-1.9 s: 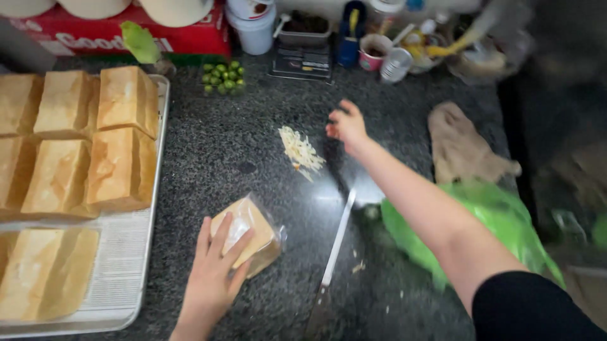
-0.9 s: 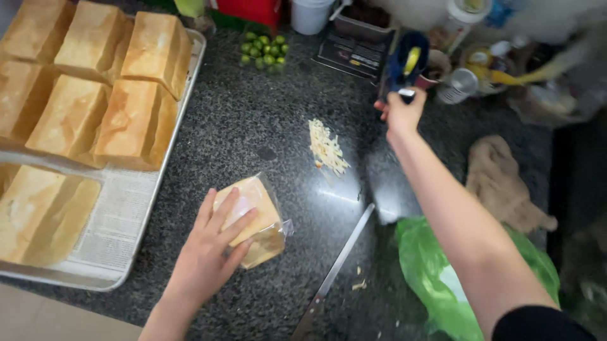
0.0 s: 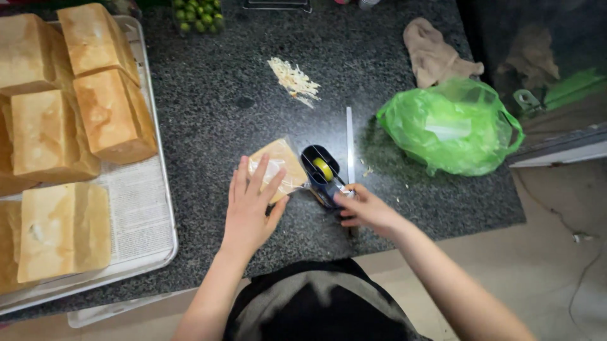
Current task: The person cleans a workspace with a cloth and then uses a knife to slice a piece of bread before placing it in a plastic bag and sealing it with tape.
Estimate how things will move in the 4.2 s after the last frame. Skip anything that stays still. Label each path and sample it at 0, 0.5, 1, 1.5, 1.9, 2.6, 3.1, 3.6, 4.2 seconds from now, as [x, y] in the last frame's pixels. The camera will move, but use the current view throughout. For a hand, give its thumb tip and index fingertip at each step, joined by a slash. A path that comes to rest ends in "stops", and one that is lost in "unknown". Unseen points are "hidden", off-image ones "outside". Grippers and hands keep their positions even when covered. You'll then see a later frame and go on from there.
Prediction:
dark blue tape dispenser: [324, 176] [324, 178] [345, 174] [347, 176] [345, 177] [345, 175] [344, 177] [343, 176] [345, 183]
right hand: [340, 198]/[343, 190] [348, 193]/[344, 194] [349, 206]/[342, 209] [343, 207]/[338, 209] [361, 208]/[355, 210] [355, 203]/[345, 211] [348, 212]/[341, 213] [328, 204]/[323, 205] [345, 201]/[343, 209]

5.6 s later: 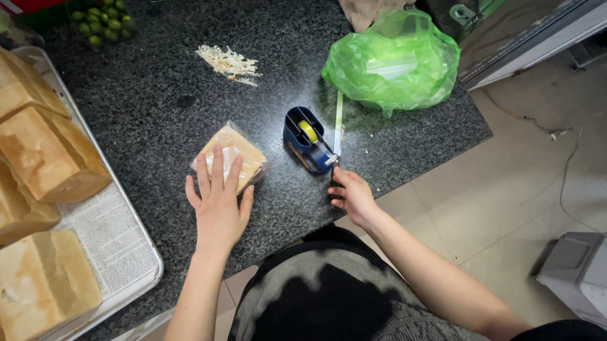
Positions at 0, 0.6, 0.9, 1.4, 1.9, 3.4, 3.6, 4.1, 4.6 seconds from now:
bread loaf in clear plastic bag: [230, 159] [230, 162] [230, 163] [232, 160] [233, 159] [235, 159] [234, 164] [233, 170] [234, 188]
left hand: [251, 190]/[237, 157] [251, 190]/[238, 158] [254, 192]/[238, 159] [249, 191]/[230, 158] [251, 192]/[232, 158] [252, 198]/[243, 167] [260, 192]/[239, 157] [236, 182]/[156, 139] [245, 227]/[204, 202]
right hand: [338, 169]/[334, 175] [314, 188]/[313, 190] [298, 194]/[297, 201] [261, 171]/[254, 175] [259, 171]/[254, 165] [263, 175]/[279, 161] [271, 181]/[284, 168] [284, 182]/[263, 214] [258, 181]/[251, 157]

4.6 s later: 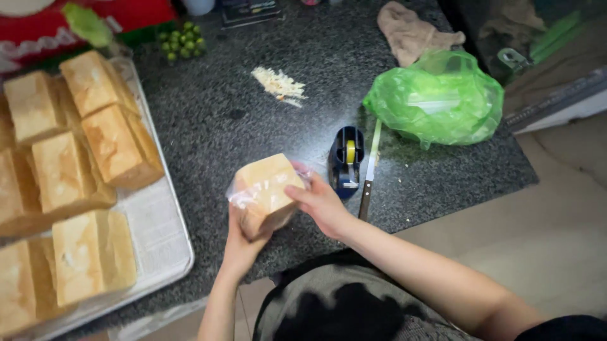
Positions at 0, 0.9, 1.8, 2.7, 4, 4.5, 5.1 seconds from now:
bread loaf in clear plastic bag: [267, 192] [272, 210] [267, 207] [264, 211] [266, 212] [266, 219] [270, 210]
left hand: [270, 232]/[237, 202] [236, 235]/[235, 226] [226, 226]/[228, 225] [295, 242]/[277, 223] [286, 236]/[267, 212] [289, 231]/[265, 216] [286, 234]/[273, 216]
right hand: [292, 188]/[288, 166] [317, 187]/[312, 184] [322, 184]/[312, 182] [316, 204]/[301, 196] [239, 212]/[218, 197] [270, 221]/[255, 215] [323, 213]/[314, 193]

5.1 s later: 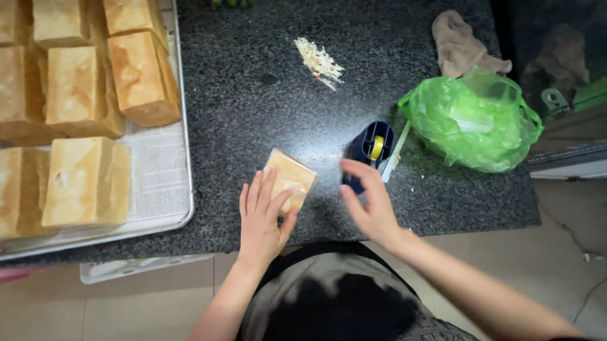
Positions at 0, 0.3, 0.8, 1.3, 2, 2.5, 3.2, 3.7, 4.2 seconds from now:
bread loaf in clear plastic bag: [286, 183] [288, 181] [288, 173] [294, 169] [295, 170] [295, 169] [296, 171] stops
left hand: [296, 210]/[289, 190] [294, 206]/[294, 186] [307, 199]/[295, 177] [319, 193]/[303, 168] [318, 192]/[304, 169] [317, 192]/[304, 169] [316, 196]/[302, 171] [316, 198]/[296, 171] [319, 199]/[302, 177]
right hand: [338, 198]/[336, 177] [377, 189]/[376, 189] [373, 168]/[364, 172] [380, 170]/[372, 171] [374, 176]/[365, 184] [371, 187]/[366, 186] [340, 162]/[342, 144] [299, 165]/[316, 142] [300, 159]/[311, 141]

